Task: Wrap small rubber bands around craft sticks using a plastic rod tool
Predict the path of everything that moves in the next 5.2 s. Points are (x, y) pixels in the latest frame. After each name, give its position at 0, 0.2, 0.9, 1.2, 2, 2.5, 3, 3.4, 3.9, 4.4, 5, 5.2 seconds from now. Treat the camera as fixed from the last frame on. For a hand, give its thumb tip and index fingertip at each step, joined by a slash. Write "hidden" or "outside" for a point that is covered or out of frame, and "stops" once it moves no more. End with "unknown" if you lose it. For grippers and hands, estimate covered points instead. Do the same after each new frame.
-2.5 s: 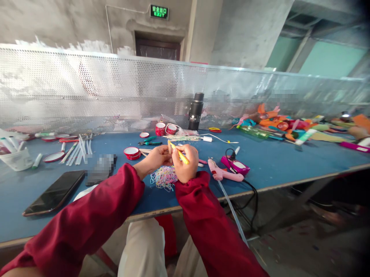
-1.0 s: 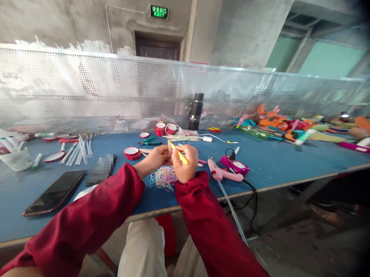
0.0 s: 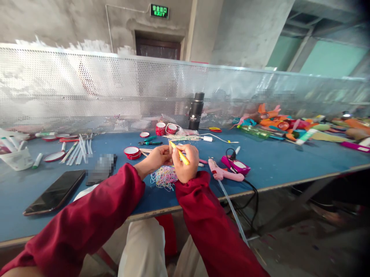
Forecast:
left hand: (180, 159)/(173, 156) (180, 158)/(172, 156) (180, 158)/(175, 155) (178, 158)/(175, 155) (178, 158)/(174, 155) (179, 158)/(175, 156) (179, 158)/(176, 155) (180, 158)/(176, 155) (179, 152)/(177, 152) stops
right hand: (176, 148)/(176, 151) (176, 148)/(176, 150) (177, 147)/(177, 150) (176, 148)/(176, 151) (176, 148)/(176, 150) (176, 148)/(176, 150) (176, 148)/(175, 150) (178, 148)/(177, 150) (179, 147)/(179, 147) (182, 146)/(182, 145) stops

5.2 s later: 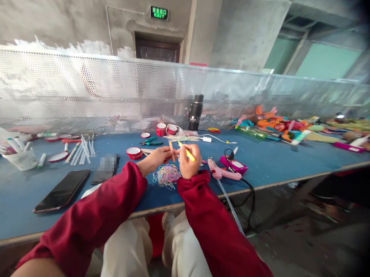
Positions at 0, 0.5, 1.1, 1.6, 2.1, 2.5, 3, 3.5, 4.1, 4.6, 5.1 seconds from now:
yellow marker pen: (187, 152) (194, 150) (190, 159) (188, 159) (187, 161) (186, 160) (188, 160) (187, 160) stops
left hand: (179, 152)/(178, 155) (180, 154)/(178, 159) (182, 156)/(179, 160) (181, 157)/(180, 161) (185, 157)/(180, 162) stops
right hand: (183, 146)/(183, 147) (189, 145)/(187, 144) (186, 155)/(185, 155) (185, 156)/(185, 159) (184, 157)/(183, 160) (182, 157)/(182, 159) (185, 156)/(184, 158) (184, 156)/(183, 158) (184, 155)/(183, 157) stops

